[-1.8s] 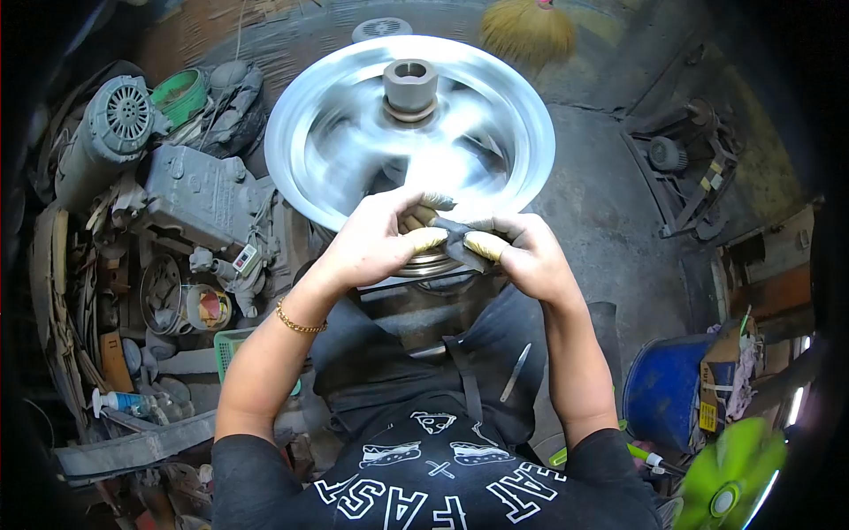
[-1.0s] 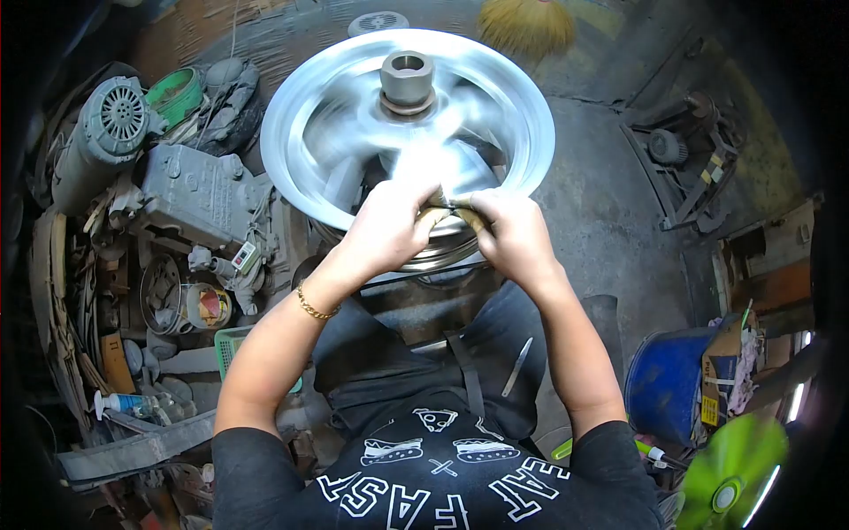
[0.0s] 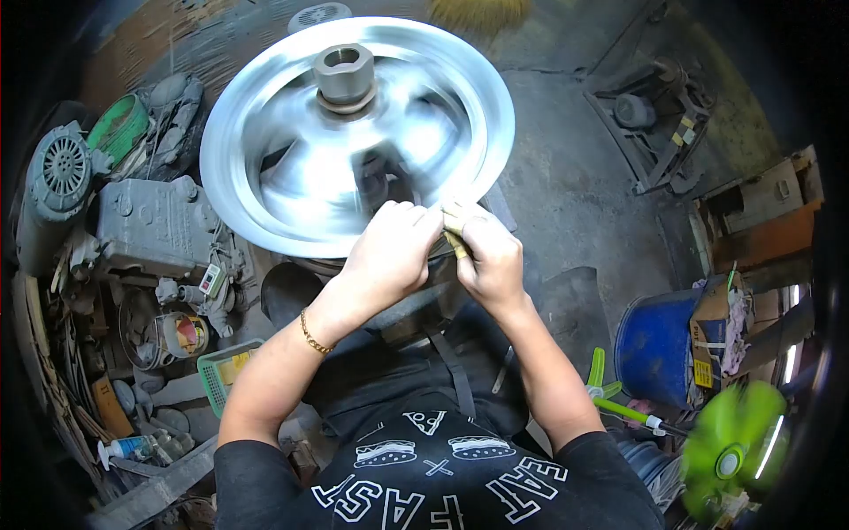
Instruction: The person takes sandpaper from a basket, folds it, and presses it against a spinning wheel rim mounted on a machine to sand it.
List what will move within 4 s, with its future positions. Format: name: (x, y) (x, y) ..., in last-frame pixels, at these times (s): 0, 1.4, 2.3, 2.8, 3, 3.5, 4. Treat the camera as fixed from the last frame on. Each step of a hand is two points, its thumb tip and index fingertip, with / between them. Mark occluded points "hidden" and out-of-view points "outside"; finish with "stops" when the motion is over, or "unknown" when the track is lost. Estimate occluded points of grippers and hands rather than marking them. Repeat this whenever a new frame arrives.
dark gray sandpaper piece: hidden hidden hidden (479, 254) (482, 270) (434, 241) (426, 212)
left hand: (421, 241)/(429, 230) (348, 278)/(357, 262) (412, 269)/(418, 256) (440, 261)/(454, 248) (451, 243)/(458, 224) (419, 255)/(415, 235) (411, 261)/(422, 250)
right hand: (461, 238)/(447, 215) (392, 279)/(371, 244) (432, 277)/(429, 239) (488, 271)/(485, 245) (504, 261)/(489, 248) (461, 251)/(444, 228) (451, 251)/(437, 212)

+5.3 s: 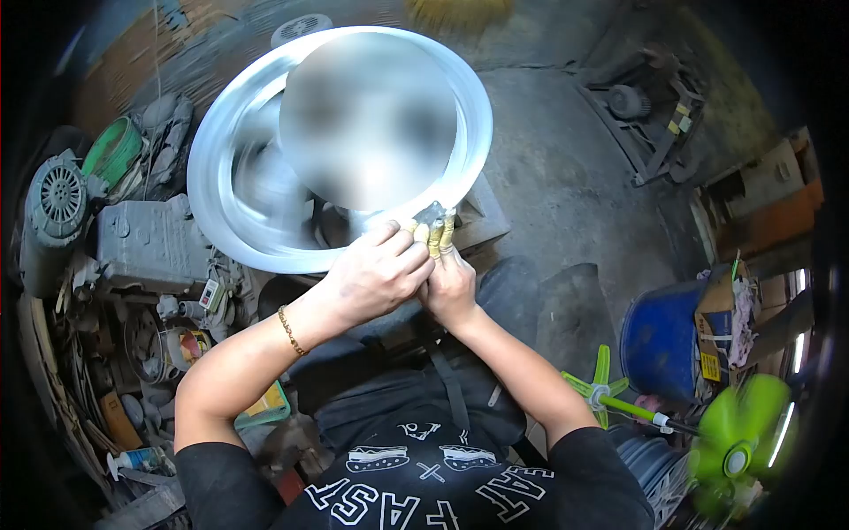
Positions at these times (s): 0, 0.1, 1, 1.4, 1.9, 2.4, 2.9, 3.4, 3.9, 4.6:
dark gray sandpaper piece: (427, 215) (419, 218) (420, 224) (462, 245) (416, 258) (386, 255) (395, 240) hidden hidden hidden
left hand: (409, 279)/(417, 258) (404, 282)/(412, 261) (395, 285)/(404, 265) (427, 300)/(431, 290) (403, 286)/(400, 262) (359, 274)/(364, 241) (385, 266)/(381, 241) (387, 279)/(393, 261) (390, 282)/(390, 266) (400, 277)/(402, 262)
right hand: (423, 261)/(427, 224) (423, 265)/(423, 226) (411, 278)/(418, 236) (481, 260)/(470, 243) (427, 254)/(418, 233) (411, 256)/(405, 240) (419, 253)/(408, 234) (415, 272)/(406, 244) (411, 279)/(405, 248) (413, 269)/(417, 244)

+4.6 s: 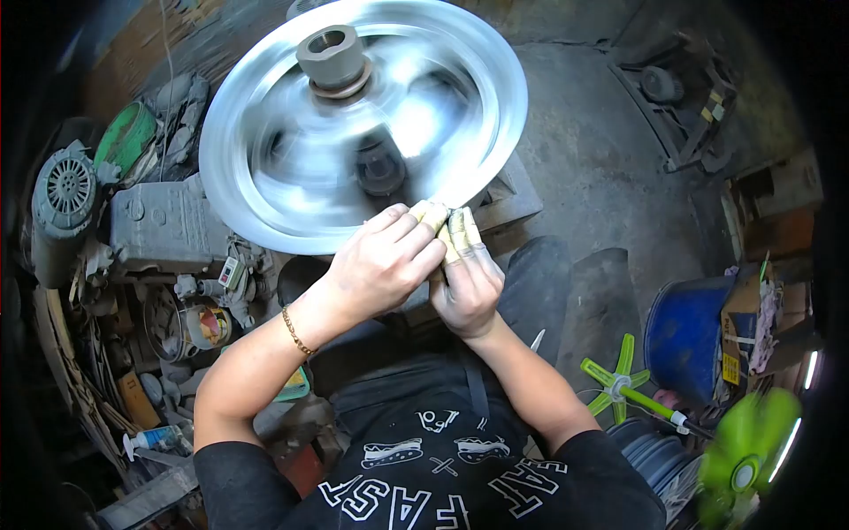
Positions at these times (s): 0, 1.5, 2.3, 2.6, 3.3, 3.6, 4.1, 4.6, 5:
dark gray sandpaper piece: hidden (524, 217) hidden hidden hidden hidden hidden hidden (537, 192)
left hand: (425, 260)/(428, 244) (478, 213)/(481, 190) (398, 257)/(403, 243) (402, 258)/(396, 249) (408, 256)/(404, 247) (413, 253)/(423, 229) (391, 255)/(405, 241) (447, 235)/(458, 223) (490, 213)/(497, 198)
right hand: (440, 251)/(445, 224) (538, 234)/(529, 221) (434, 253)/(407, 229) (430, 248)/(412, 221) (438, 241)/(419, 211) (447, 236)/(419, 207) (440, 238)/(421, 212) (478, 219)/(466, 194) (549, 208)/(556, 176)

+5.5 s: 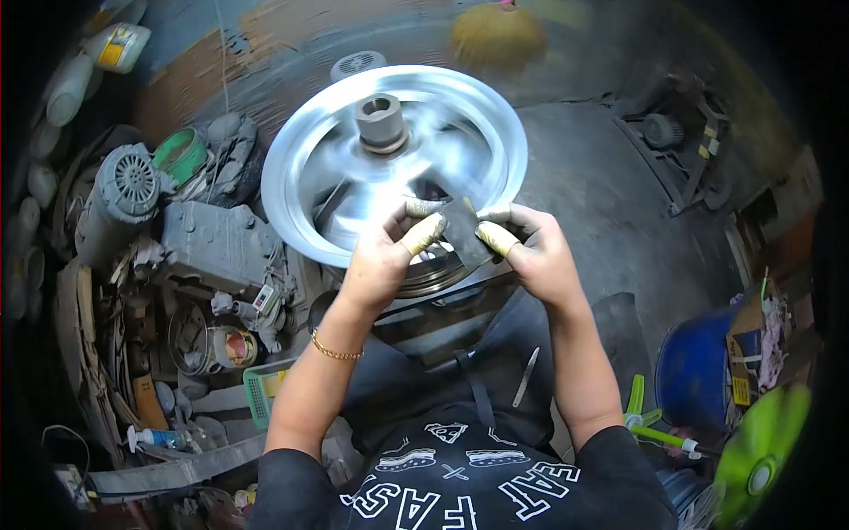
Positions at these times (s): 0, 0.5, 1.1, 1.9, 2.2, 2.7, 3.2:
dark gray sandpaper piece: (463, 233) (437, 238) (448, 244) (447, 239) (462, 235) (466, 243) (471, 253)
left hand: (438, 217)/(440, 211) (431, 251)/(427, 238) (433, 259)/(438, 250) (431, 255)/(433, 248) (450, 260)/(456, 250) (475, 260)/(475, 254) (464, 256)/(457, 242)
right hand: (487, 224)/(478, 216) (459, 249)/(448, 232) (463, 255)/(453, 238) (465, 254)/(454, 238) (477, 254)/(468, 237) (487, 255)/(484, 233) (488, 244)/(487, 217)

